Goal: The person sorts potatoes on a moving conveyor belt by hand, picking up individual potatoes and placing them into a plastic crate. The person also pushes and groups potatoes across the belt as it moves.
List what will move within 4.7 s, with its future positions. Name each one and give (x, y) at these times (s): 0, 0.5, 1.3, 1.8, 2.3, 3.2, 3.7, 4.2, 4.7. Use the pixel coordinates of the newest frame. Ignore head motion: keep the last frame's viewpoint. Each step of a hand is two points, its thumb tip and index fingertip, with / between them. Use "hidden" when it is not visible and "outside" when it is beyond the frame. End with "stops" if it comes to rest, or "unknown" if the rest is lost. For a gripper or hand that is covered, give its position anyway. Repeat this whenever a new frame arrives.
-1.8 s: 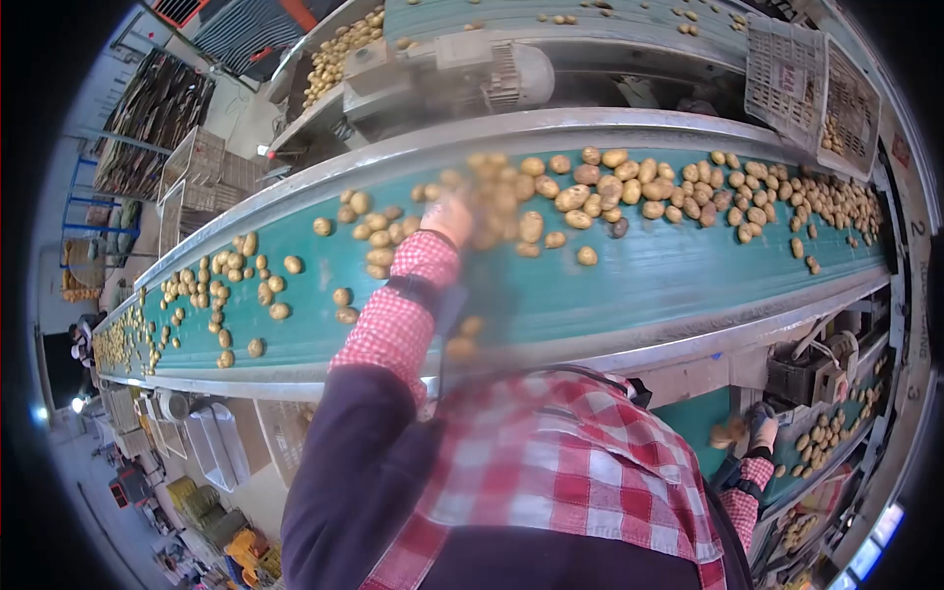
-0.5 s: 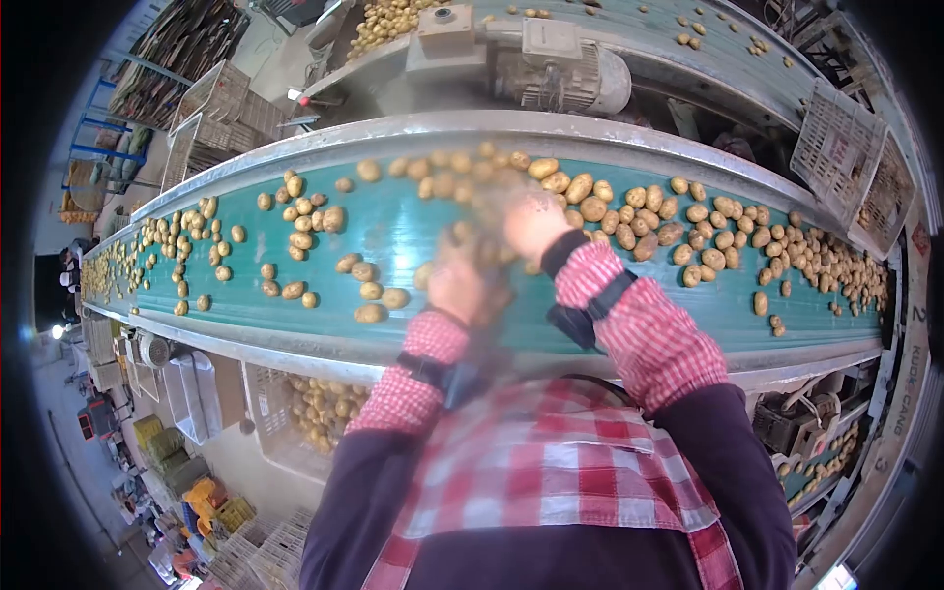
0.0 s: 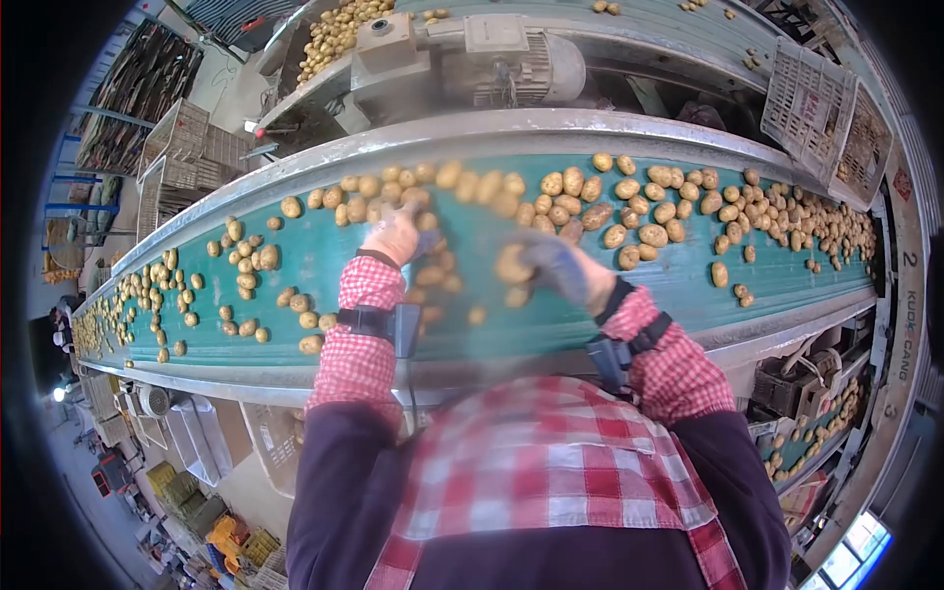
yellow potato: (513, 264) (609, 285) hidden hidden hidden hidden hidden hidden hidden
yellow potato: hidden hidden hidden hidden hidden hidden (804, 255) (679, 405) hidden
yellow potato: hidden hidden hidden hidden hidden hidden hidden (818, 249) (851, 324)
left hand: (432, 232)/(417, 209) (559, 262)/(553, 234) (510, 199)/(495, 188) (651, 254)/(645, 229) (705, 256)/(697, 228) (804, 236)/(802, 213) (803, 272)/(808, 260) (689, 391)/(667, 391) (810, 234)/(813, 216)
right hand: (525, 245)/(508, 242) (601, 271)/(580, 243) (796, 395)/(793, 391) (718, 243)/(712, 231) (726, 238)/(716, 221) (831, 380)/(823, 382) (829, 248)/(828, 235) (817, 252)/(818, 233) (850, 323)/(847, 320)

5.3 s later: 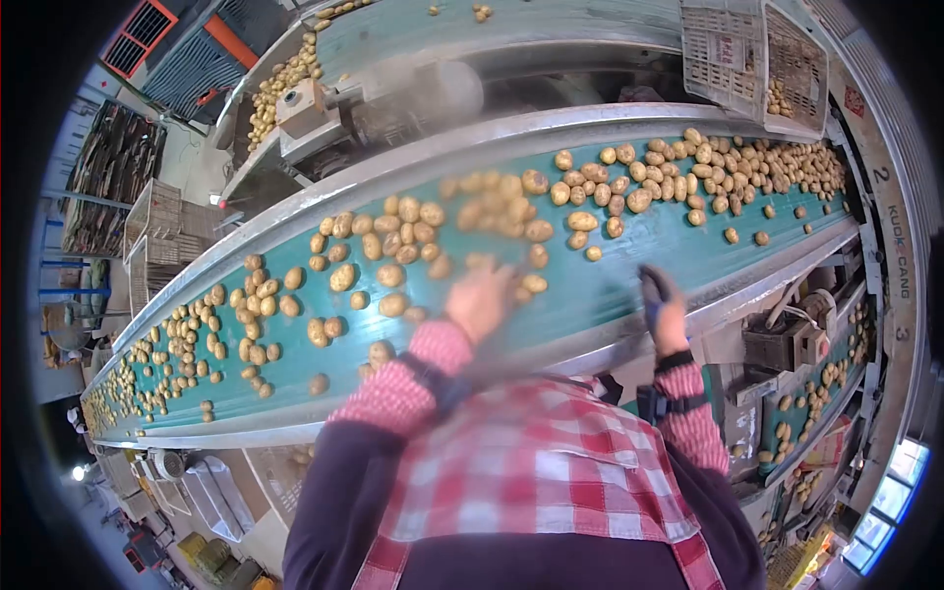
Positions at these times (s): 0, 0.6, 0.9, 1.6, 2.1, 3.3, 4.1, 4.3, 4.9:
yellow potato: hidden hidden (541, 280) (630, 243) (665, 224) hidden hidden hidden hidden
left hand: (507, 290)/(513, 274) (496, 321)/(490, 298) (549, 281)/(545, 258) (636, 248)/(635, 227) (678, 220)/(661, 204) (763, 228)/(764, 217) (765, 221)/(759, 203) (775, 228)/(769, 210) (796, 234)/(792, 215)
right hand: (646, 281)/(644, 268) (482, 259)/(453, 213) (601, 189)/(595, 153) (738, 150)/(733, 149) (720, 168)/(704, 151) (766, 171)/(763, 156) (798, 167)/(794, 158) (786, 174)/(783, 162) (806, 193)/(796, 187)

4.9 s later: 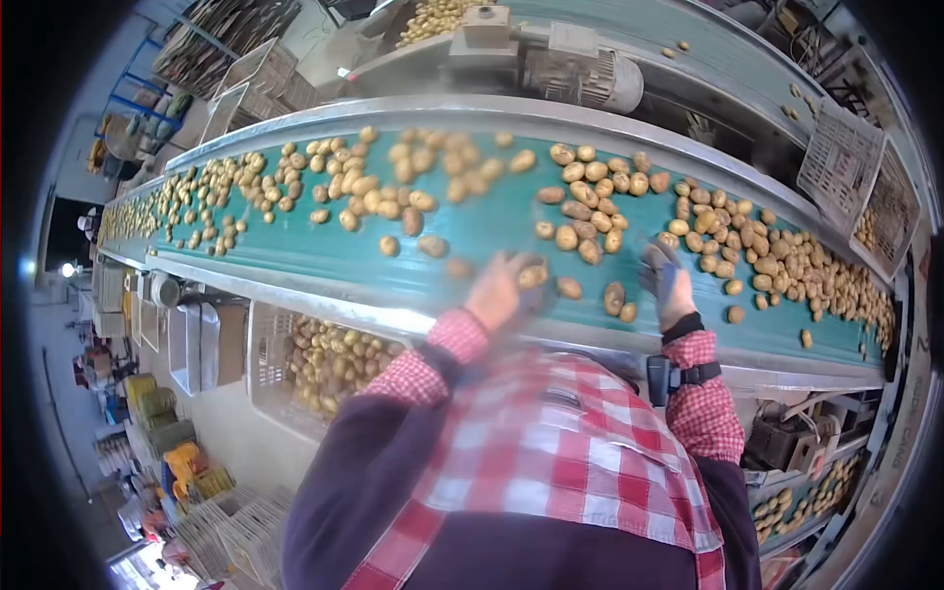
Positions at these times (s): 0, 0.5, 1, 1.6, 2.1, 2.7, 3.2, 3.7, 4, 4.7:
handful of potatoes: (533, 276) (654, 293) (763, 354) hidden hidden hidden hidden hidden hidden hidden
handful of potatoes: hidden hidden hidden hidden hidden hidden (839, 340) (807, 466) hidden hidden
left hand: (533, 294)/(538, 260) (638, 305)/(649, 261) (705, 235)/(709, 215) (692, 287)/(691, 270) (772, 286)/(779, 274) (757, 319)/(766, 298) (836, 345)/(843, 325) (816, 273)/(814, 257) (820, 309)/(818, 291) (826, 311)/(830, 294)
right hand: (646, 250)/(640, 238) (645, 305)/(661, 263) (772, 341)/(767, 329) (750, 292)/(744, 278) (819, 426)/(807, 416) (824, 291)/(826, 273) (843, 336)/(833, 324) (826, 446)/(823, 446) (860, 326)/(862, 313) (839, 304)/(840, 293)

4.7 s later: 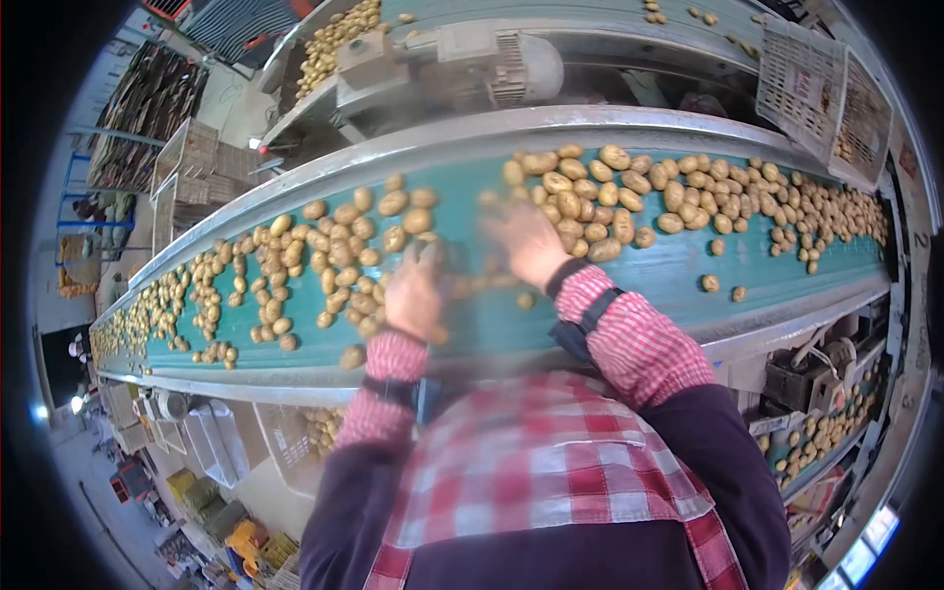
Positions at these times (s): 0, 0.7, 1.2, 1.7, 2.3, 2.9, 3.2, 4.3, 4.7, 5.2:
handful of potatoes: hidden hidden (514, 197) (812, 293) hidden hidden hidden hidden hidden hidden
left hand: (440, 279)/(433, 249) (551, 162)/(542, 147) (528, 223)/(520, 197) (806, 312)/(821, 292) (607, 166)/(595, 159) (734, 181)/(716, 169) (748, 194)/(738, 174) (807, 200)/(801, 188) (799, 220)/(788, 206) (804, 180)/(793, 171)
right hand: (505, 246)/(490, 229) (726, 226)/(723, 214) (640, 253)/(637, 244) (807, 288)/(800, 275) (822, 285)/(825, 272) (754, 219)/(746, 197) (775, 223)/(766, 204) (866, 328)/(864, 325) (836, 214)/(833, 200) (838, 232)/(832, 217)

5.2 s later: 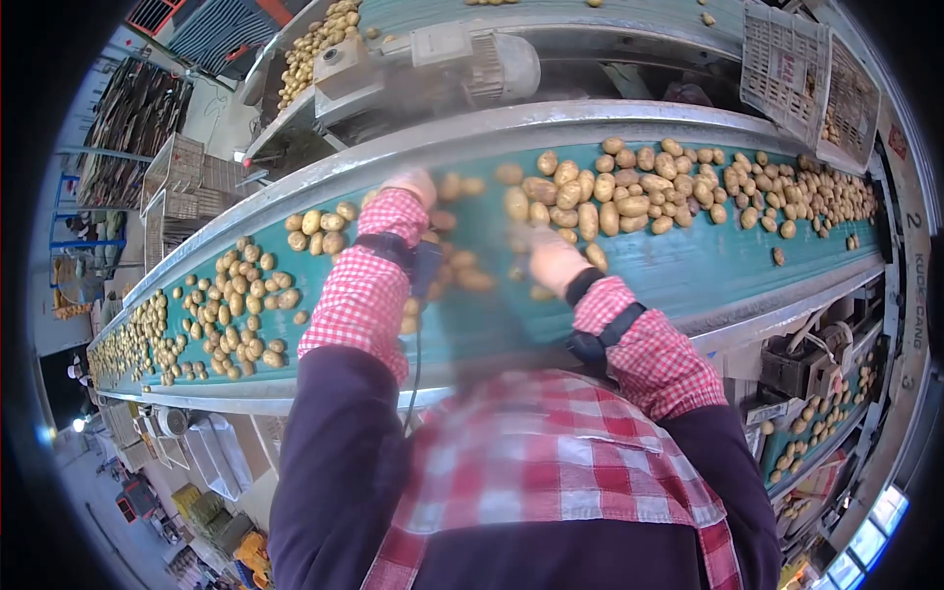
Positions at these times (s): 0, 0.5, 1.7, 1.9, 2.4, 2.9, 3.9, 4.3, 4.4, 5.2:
left hand: (427, 193)/(423, 183) (610, 245)/(615, 220) (629, 278)/(627, 259) (693, 280)/(693, 262) (659, 178)/(650, 173) (730, 199)/(716, 181) (769, 231)/(763, 217) (726, 314)/(713, 312) (757, 253)/(751, 236) (813, 200)/(809, 186)
right hand: (523, 259)/(506, 235) (638, 228)/(602, 220) (700, 207)/(691, 188) (702, 210)/(688, 191) (666, 184)/(647, 159) (761, 213)/(742, 186) (829, 248)/(826, 231) (809, 225)/(800, 211) (801, 230)/(794, 221) (830, 217)/(819, 200)

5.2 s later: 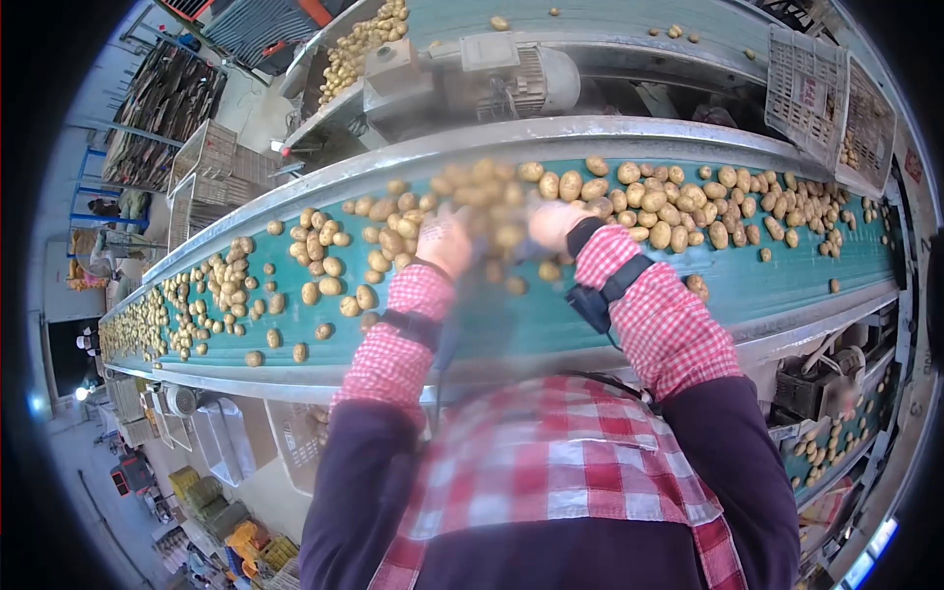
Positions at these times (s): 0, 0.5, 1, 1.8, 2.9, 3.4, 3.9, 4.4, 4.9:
handful of potatoes: hidden (639, 263) (789, 410) hidden hidden hidden hidden hidden hidden
handful of potatoes: hidden hidden hidden hidden (758, 187) (872, 305) hidden hidden hidden
left hand: (475, 235)/(472, 213) (601, 273)/(596, 236) (611, 224)/(619, 180) (618, 291)/(601, 254) (727, 214)/(728, 201) (879, 303)/(878, 303) (807, 243)/(806, 232) (755, 365)/(742, 365) (805, 197)/(798, 183)
right hand: (527, 257)/(515, 229) (658, 258)/(629, 245) (803, 396)/(787, 385) (710, 199)/(693, 185) (765, 199)/(753, 185) (875, 293)/(864, 283) (864, 274)/(862, 264) (815, 213)/(814, 201) (862, 225)/(853, 221)

